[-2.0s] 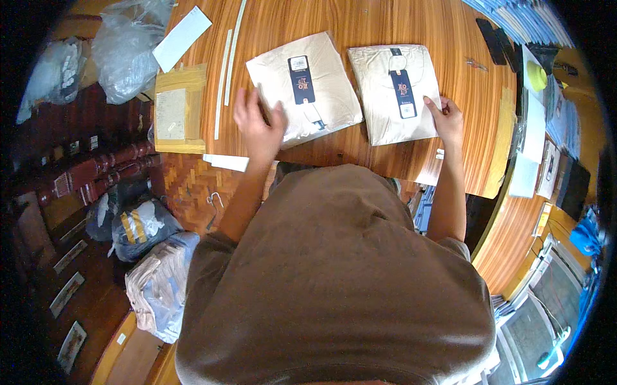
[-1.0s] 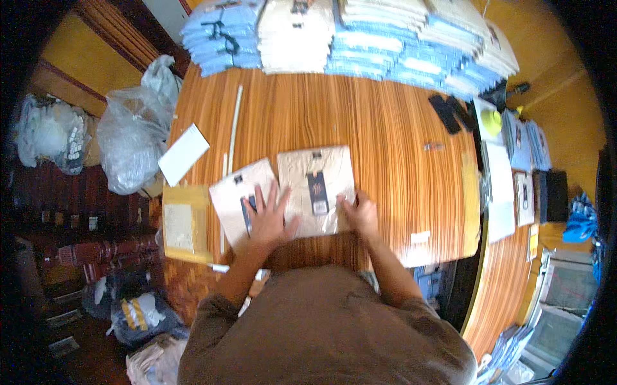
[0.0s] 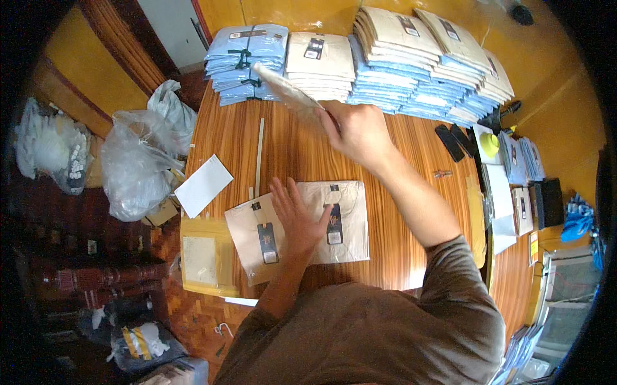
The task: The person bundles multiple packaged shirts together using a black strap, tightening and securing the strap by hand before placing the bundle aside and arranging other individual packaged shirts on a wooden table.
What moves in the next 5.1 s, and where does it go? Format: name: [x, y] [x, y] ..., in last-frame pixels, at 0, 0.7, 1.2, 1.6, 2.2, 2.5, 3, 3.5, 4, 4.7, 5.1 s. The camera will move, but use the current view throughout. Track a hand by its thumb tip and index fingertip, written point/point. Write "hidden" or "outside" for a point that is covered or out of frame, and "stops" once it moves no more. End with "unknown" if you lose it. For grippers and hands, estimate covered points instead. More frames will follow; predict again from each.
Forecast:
packaged beige shirt with navy tag: [291, 96] [381, 214] [383, 210] stops
packaged beige shirt with navy tag: [320, 54] [320, 54] [320, 54] [319, 67] [310, 171] [314, 181] [308, 213] [283, 248] [241, 268] [213, 275] [213, 272]
packaged beige shirt with navy tag: hidden hidden hidden hidden [321, 58] [321, 58] [329, 134] [332, 252] [326, 260] [346, 260] [358, 264]
left hand: [326, 204]/[288, 177] [344, 221]/[337, 217] unknown
right hand: [330, 114]/[328, 110] [403, 209]/[408, 198] [359, 112]/[366, 88] [348, 98]/[332, 82] [338, 189]/[336, 170] [334, 85]/[325, 67] [354, 172]/[340, 153] [353, 244]/[370, 227] [355, 259]/[356, 246] [378, 253]/[382, 257] [394, 252]/[399, 250]

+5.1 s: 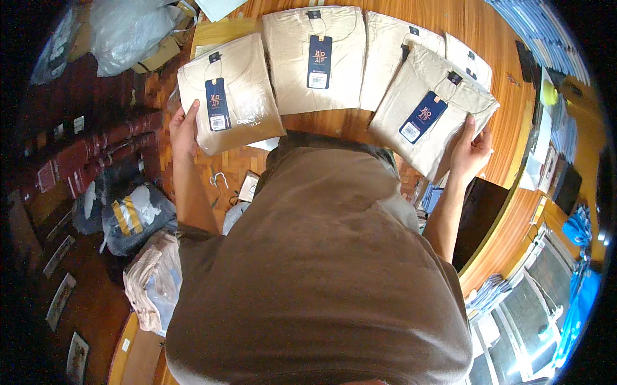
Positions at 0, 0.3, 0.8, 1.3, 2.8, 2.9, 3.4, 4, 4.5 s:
packaged beige shirt with navy tag: [229, 94] [223, 86] stops
packaged beige shirt with navy tag: [432, 113] [447, 123] [451, 131] [451, 129] [504, 135] [507, 135] [512, 135] [520, 150] [518, 137]
left hand: [197, 102]/[199, 97] [193, 89]/[194, 87] [174, 116]/[174, 113] [216, 138]/[223, 138] [294, 170]/[295, 172] [303, 169]/[304, 169] [352, 159]/[352, 159] [363, 136]/[363, 138] [357, 124]/[360, 135]
right hand: [471, 119]/[472, 120] [483, 134]/[483, 135] [491, 141]/[493, 139] [490, 135]/[493, 134] [526, 144]/[521, 142] [529, 144]/[524, 141] [531, 141]/[526, 139] [536, 157]/[529, 159] [537, 138]/[533, 133]

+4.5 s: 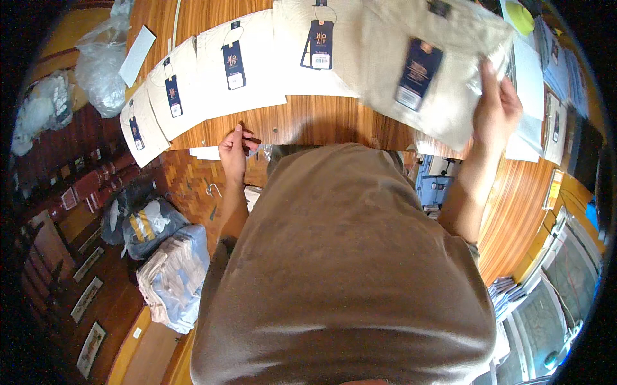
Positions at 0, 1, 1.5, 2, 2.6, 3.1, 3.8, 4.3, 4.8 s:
packaged beige shirt with navy tag: [174, 90] [174, 90] [174, 90] [174, 90] [174, 90] [155, 92] [225, 72] [307, 83] [393, 74]
packaged beige shirt with navy tag: [432, 69] [339, 56] [328, 62] [303, 75] [353, 69] [340, 66] [340, 66] [340, 66] hidden
left hand: [240, 126]/[251, 135] [272, 83]/[265, 75] [288, 69]/[283, 66] [271, 90]/[267, 83] [173, 96]/[158, 97] [144, 86]/[135, 83] [207, 91]/[198, 75] [269, 98]/[279, 71] [249, 95]/[259, 71]
right hand: [486, 63]/[480, 60] [376, 33]/[388, 39] [362, 40]/[371, 40] [340, 62]/[357, 53] [378, 55]/[414, 44] [262, 58]/[294, 40] [224, 64]/[271, 57] [329, 67]/[357, 61] [409, 58]/[362, 14]

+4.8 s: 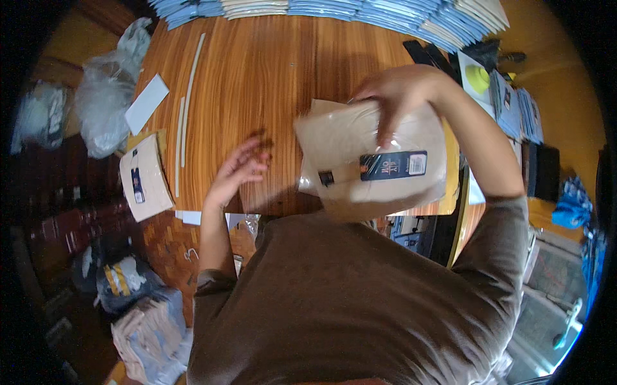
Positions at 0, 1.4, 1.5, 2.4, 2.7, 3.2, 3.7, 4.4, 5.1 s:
packaged beige shirt with navy tag: [376, 159] [360, 157] [360, 157] [335, 175] [326, 182] [327, 157] hidden hidden hidden
packaged beige shirt with navy tag: hidden hidden hidden hidden [330, 170] [330, 142] hidden hidden hidden
packaged beige shirt with navy tag: hidden hidden hidden hidden [331, 144] [331, 110] hidden hidden hidden
packaged beige shirt with navy tag: [145, 178] [159, 169] [166, 162] [345, 154] [332, 204] [333, 182] [293, 152] [272, 143] [272, 143]
packaged beige shirt with navy tag: hidden hidden hidden hidden [331, 156] [330, 126] hidden hidden hidden
left hand: [261, 171]/[266, 150] [144, 176]/[145, 172] [151, 160]/[151, 153] [320, 146]/[310, 134] [297, 219]/[290, 171] [307, 199]/[301, 169] [267, 137]/[281, 142] [132, 187]/[135, 185] [145, 189]/[146, 185]
right hand: [388, 146]/[355, 110] [385, 156]/[392, 153] [380, 155]/[389, 149] [372, 153]/[373, 142] [357, 215]/[371, 162] [342, 196]/[359, 156] [318, 139]/[323, 137] [408, 141]/[413, 140] [390, 155]/[392, 153]

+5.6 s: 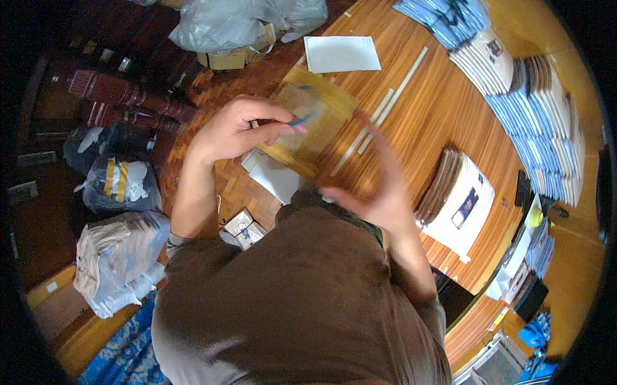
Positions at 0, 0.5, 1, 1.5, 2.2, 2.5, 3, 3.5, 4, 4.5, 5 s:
packaged beige shirt with navy tag: hidden hidden hidden hidden hidden hidden hidden hidden hidden [437, 245] [434, 232]
packaged beige shirt with navy tag: hidden hidden hidden hidden hidden hidden hidden hidden [482, 184] [434, 266] [422, 246]
packaged beige shirt with navy tag: [463, 204] [463, 204] [463, 204] [463, 204] [463, 204] [463, 204] [463, 204] [463, 204] [459, 220] [457, 230] [455, 218]
packaged beige shirt with navy tag: hidden hidden hidden hidden hidden hidden hidden hidden hidden [432, 253] [425, 237]
thin teal fabric strap: [305, 112] [245, 157] [316, 194] [247, 203] [247, 203] [247, 203] hidden hidden hidden hidden hidden
thin black strap: hidden hidden hidden hidden hidden [247, 112] [400, 160] [459, 191] [442, 239] hidden hidden
left hand: [276, 115]/[283, 116] [199, 112]/[210, 102] [273, 205]/[280, 199] [225, 221]/[221, 218] [260, 117]/[263, 116] [257, 108]/[258, 102] [341, 119]/[344, 111] [438, 186]/[435, 158] [435, 225]/[435, 191] [409, 249]/[416, 222] [395, 243]/[419, 217]
right hand: [340, 186]/[371, 133] [281, 211]/[291, 209] [311, 205]/[309, 197] [317, 199]/[315, 188] [351, 206]/[352, 204] [354, 205]/[357, 197] [467, 212]/[449, 225] [487, 215]/[481, 215] [450, 240]/[461, 221] [435, 267]/[449, 249] [487, 281]/[483, 277]

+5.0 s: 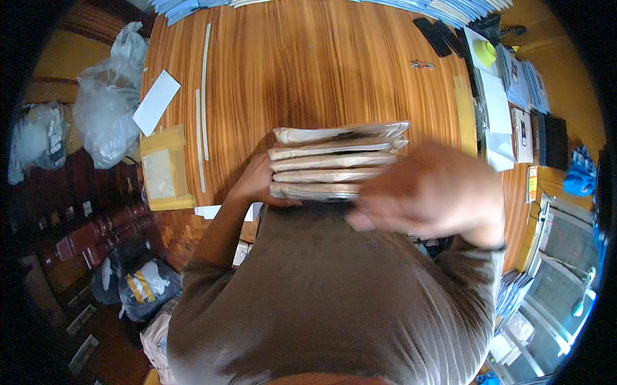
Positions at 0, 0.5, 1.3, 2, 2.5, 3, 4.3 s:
packaged beige shirt with navy tag: [318, 191] [334, 194] [323, 150] [327, 144] stops
thin black strap: hidden hidden hidden [254, 150] [259, 159] [275, 151] [339, 154]
left hand: [294, 204]/[301, 163] [277, 169]/[290, 157] [295, 128]/[291, 129] [218, 153]/[222, 154] [240, 173]/[235, 174] [273, 148]/[280, 142] [328, 144]/[329, 141]
right hand: [356, 205]/[370, 194] [397, 172]/[381, 150] [353, 141]/[361, 157] [385, 154]/[389, 159] [391, 164]/[395, 167] [372, 143]/[374, 142] [358, 145]/[364, 143]

